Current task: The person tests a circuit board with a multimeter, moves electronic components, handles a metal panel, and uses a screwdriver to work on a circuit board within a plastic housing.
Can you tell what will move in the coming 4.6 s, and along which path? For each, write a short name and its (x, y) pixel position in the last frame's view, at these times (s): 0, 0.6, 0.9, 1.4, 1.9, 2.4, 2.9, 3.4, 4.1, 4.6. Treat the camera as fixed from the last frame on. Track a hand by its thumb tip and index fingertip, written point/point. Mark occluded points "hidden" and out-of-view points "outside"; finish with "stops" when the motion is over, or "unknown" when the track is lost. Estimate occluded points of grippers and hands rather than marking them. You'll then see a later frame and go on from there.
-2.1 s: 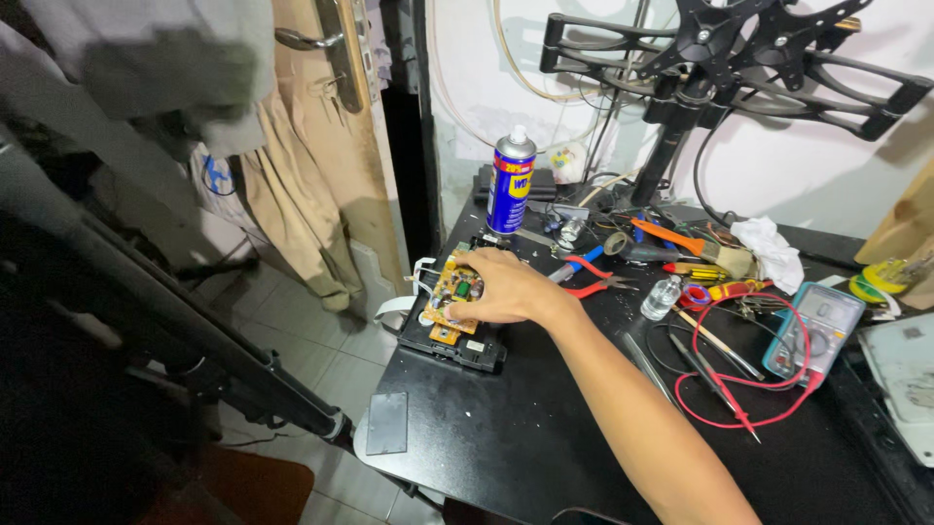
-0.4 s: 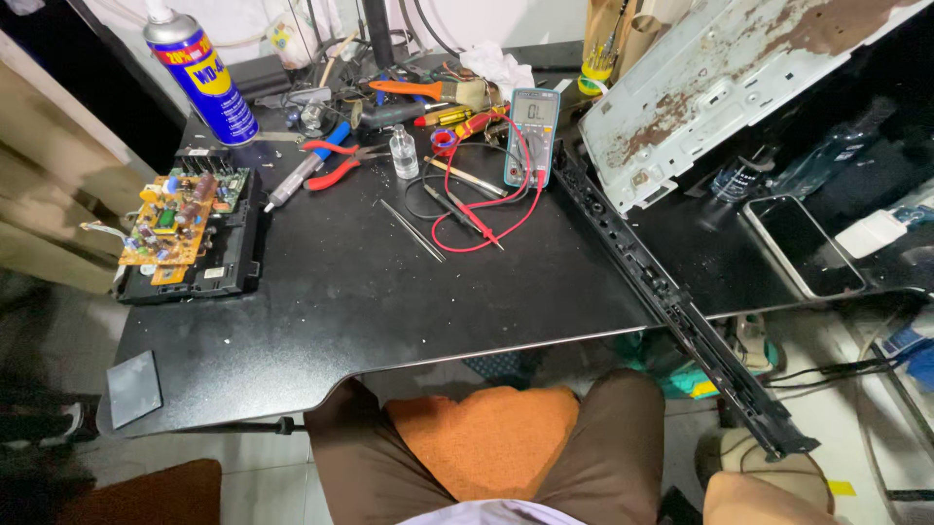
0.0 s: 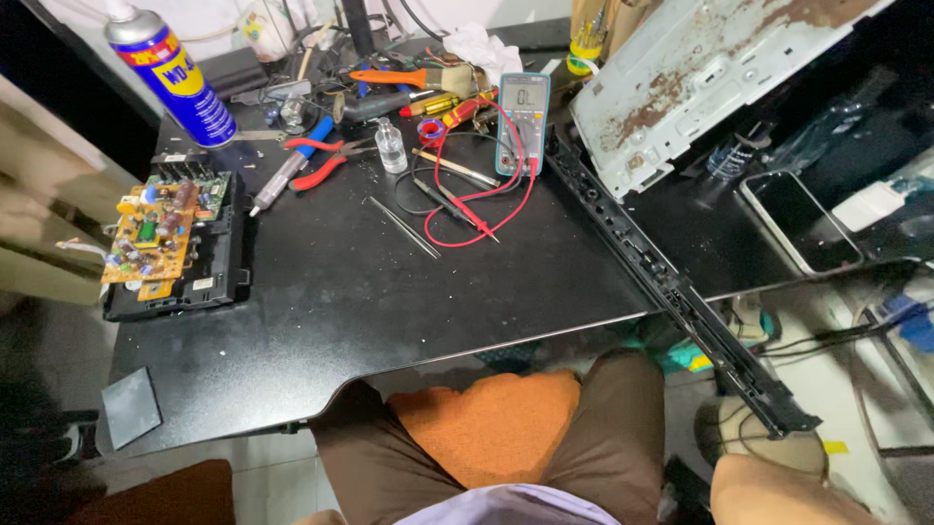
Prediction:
blue digital multimeter: (521, 124) (521, 124) (520, 100) (519, 102) outside outside outside (737, 226) (706, 222) (674, 239)
red and black test probes: (460, 209) (460, 209) (460, 209) (474, 201) (471, 118) (842, 169) outside hidden hidden hidden
left hand: (550, 424)/(550, 405) (456, 212)/(459, 178) (426, 208)/(450, 175) (446, 207)/(457, 193) (487, 131)/(494, 116) (799, 228)/(830, 235) (930, 510)/(916, 499) (750, 468)/(765, 454) (733, 448)/(735, 429) (675, 421)/(655, 431)

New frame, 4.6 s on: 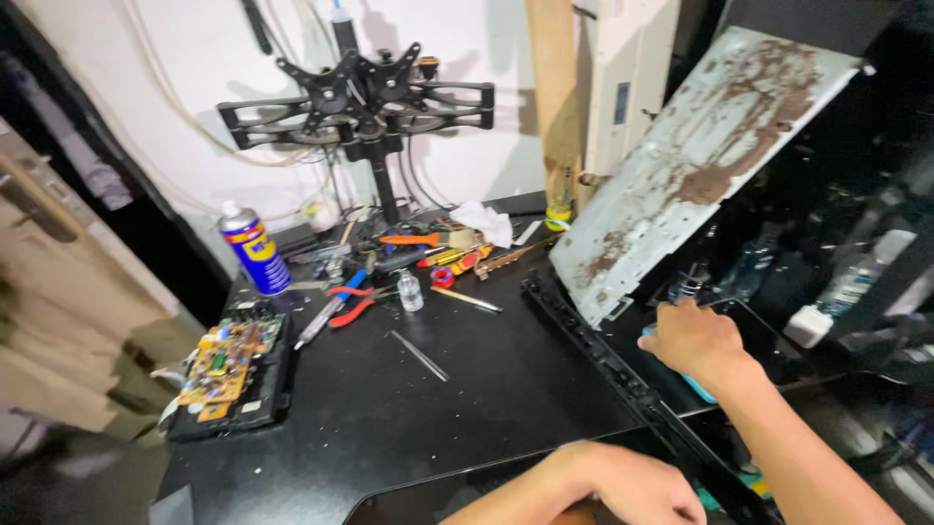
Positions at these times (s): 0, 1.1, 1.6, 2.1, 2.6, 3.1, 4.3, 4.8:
blue digital multimeter: (680, 365) (719, 357) stops
rusty grey metal panel: (698, 168) (698, 168) (698, 168) (698, 168) (698, 168) (698, 168) (698, 168) (657, 173)
long black plastic front panel: (635, 391) (635, 391) (635, 391) (635, 391) (635, 391) (635, 391) (635, 391) (724, 410)
metal tweezers: (419, 356) (417, 333) (455, 302) (453, 285) (478, 278) stops
small clear bottle: (410, 292) (410, 292) (418, 280) (418, 266) stops
thin wooden-handled tool: (467, 299) (467, 299) (467, 299) (448, 276) hidden hidden (469, 280) (469, 280)
left hand: outside (403, 333)/(407, 325) (428, 295)/(413, 269) (424, 282)/(409, 256) (364, 295)/(362, 273) (357, 302)/(341, 280) (563, 329)/(552, 297) (563, 330)/(554, 296)
right hand: (641, 347)/(664, 322) (424, 341)/(429, 332) (472, 308)/(473, 302) (474, 289)/(469, 283) (439, 290)/(438, 279) (444, 254)/(446, 232) (638, 208)/(690, 203) (638, 207)/(661, 201)

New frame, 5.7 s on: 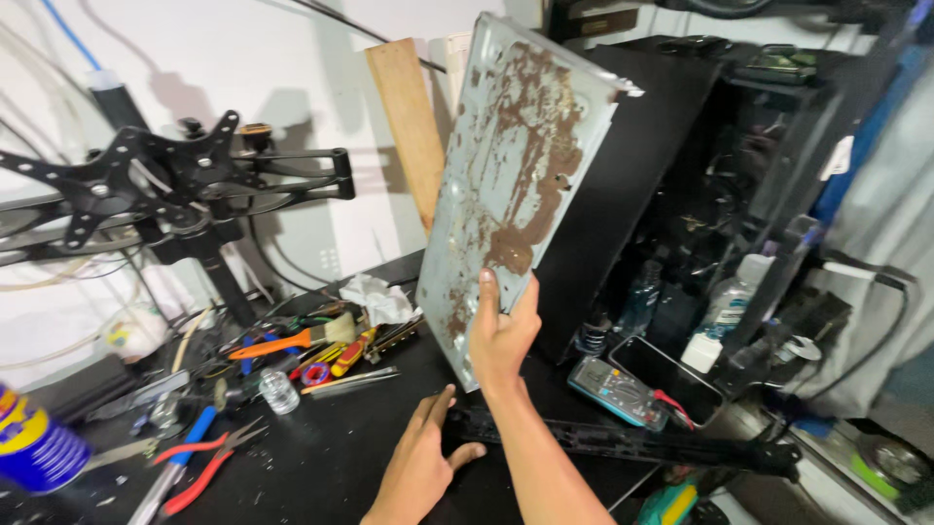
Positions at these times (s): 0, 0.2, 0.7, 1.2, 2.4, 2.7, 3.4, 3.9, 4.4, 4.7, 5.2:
rusty grey metal panel: (511, 197) (509, 176) (477, 179) (472, 200) (539, 83) (505, 103) (236, 269) (284, 271) (515, 217) (509, 222) (495, 224)
long black plastic front panel: (613, 442) (610, 443) (551, 461) (498, 447) hidden hidden hidden hidden (651, 510) stops
left hand: (482, 448)/(445, 380) (480, 447)/(458, 390) (470, 447)/(463, 405) (426, 419)/(421, 379) (485, 348)/(501, 314) (476, 346)/(481, 298) (165, 394)/(172, 370) (268, 406)/(253, 381) (523, 420)/(472, 350) (519, 408)/(470, 350) (520, 410)/(470, 349)
right hand: (485, 275)/(500, 260) (480, 279)/(495, 266) (466, 279)/(492, 265) (477, 261)/(517, 240) (541, 261)/(562, 230) (522, 266)/(541, 245) (294, 304)/(334, 270) (332, 305)/(353, 281) (516, 279)/(534, 256) (509, 284)/(527, 261) (496, 292)/(520, 269)

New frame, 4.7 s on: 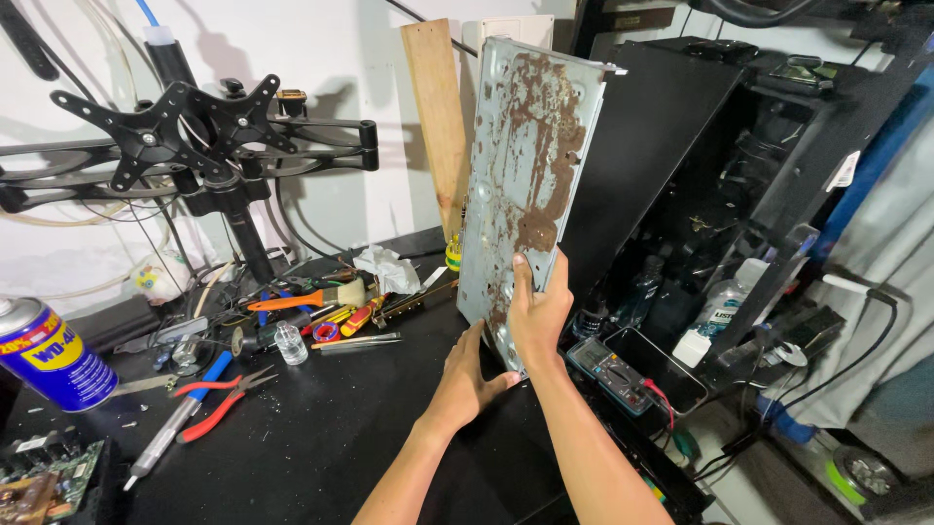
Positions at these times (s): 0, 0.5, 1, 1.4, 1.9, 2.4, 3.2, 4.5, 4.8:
rusty grey metal panel: (525, 197) (513, 197) (493, 176) (454, 126) (430, 164) (580, 191) (582, 272) (555, 376) (563, 375)
left hand: (517, 380)/(476, 321) (517, 382)/(475, 320) (521, 377)/(472, 307) (497, 342)/(489, 328) (388, 336)/(392, 307) (409, 297)/(364, 267) (437, 267)/(434, 274) (449, 265)/(446, 265) (457, 264)/(452, 266)
right hand: (520, 257)/(539, 238) (506, 264)/(531, 244) (493, 265)/(497, 248) (443, 243)/(461, 205) (514, 191)/(560, 149) (567, 240)/(601, 219) (818, 457)/(704, 294) (649, 510)/(636, 436) (656, 520)/(633, 435)

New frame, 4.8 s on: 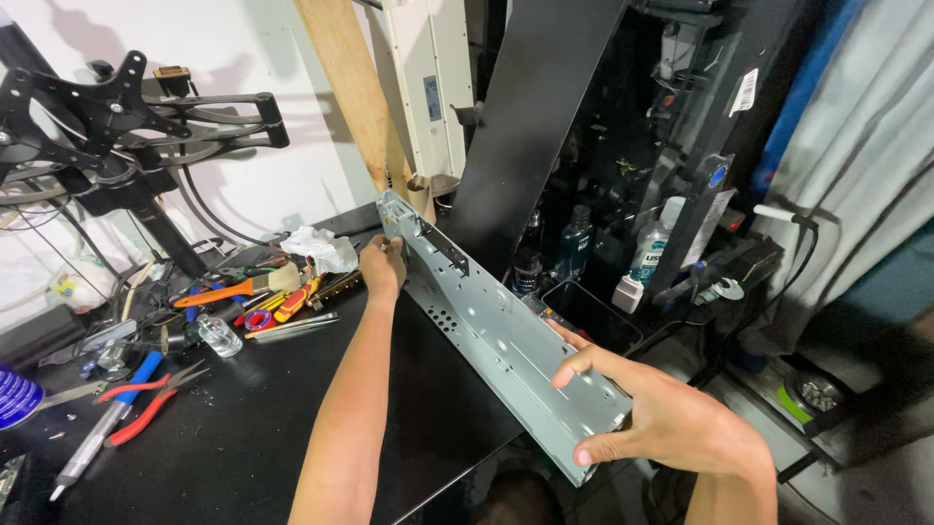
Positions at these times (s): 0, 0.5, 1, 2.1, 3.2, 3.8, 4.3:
red-handled pliers: (149, 400) (149, 400) (149, 400) (172, 335) (254, 264) stops
blue and silver desoldering pump: (108, 421) (108, 421) (108, 421) (108, 421) (137, 341) (212, 288) (212, 284)
left hand: (399, 236)/(395, 239) (372, 256)/(363, 240) (200, 364)/(196, 352) (177, 344)/(170, 324) (87, 397)/(70, 373) (167, 402)/(150, 380) (201, 390)/(190, 365)
right hand: (572, 459)/(552, 382) (551, 357)/(566, 307) (276, 333)/(274, 322) (194, 363)/(194, 338) (145, 325)/(135, 300) (239, 290)/(229, 272) (247, 270)/(239, 250)

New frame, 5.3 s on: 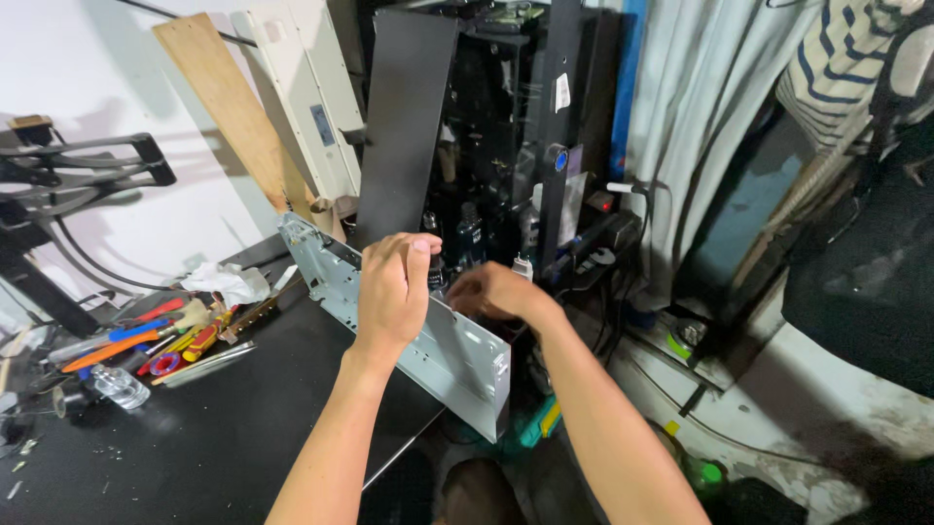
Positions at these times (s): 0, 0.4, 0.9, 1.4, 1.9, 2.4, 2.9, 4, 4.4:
long black plastic front panel: hidden hidden hidden (427, 244) (349, 143) (134, 327) (137, 380) outside outside
left hand: (419, 241)/(435, 244) (414, 246)/(428, 259) (420, 251)/(431, 254) (407, 236)/(394, 215) (360, 169)/(327, 125) (101, 347)/(142, 337) (111, 401)/(118, 411) outside outside
right hand: (457, 307)/(453, 298) (444, 321)/(442, 320) (446, 319)/(447, 317) (463, 266)/(462, 254) (405, 171)/(409, 160) (192, 240)/(171, 236) (195, 304)/(196, 307) (163, 401)/(145, 394) (176, 343)/(161, 335)

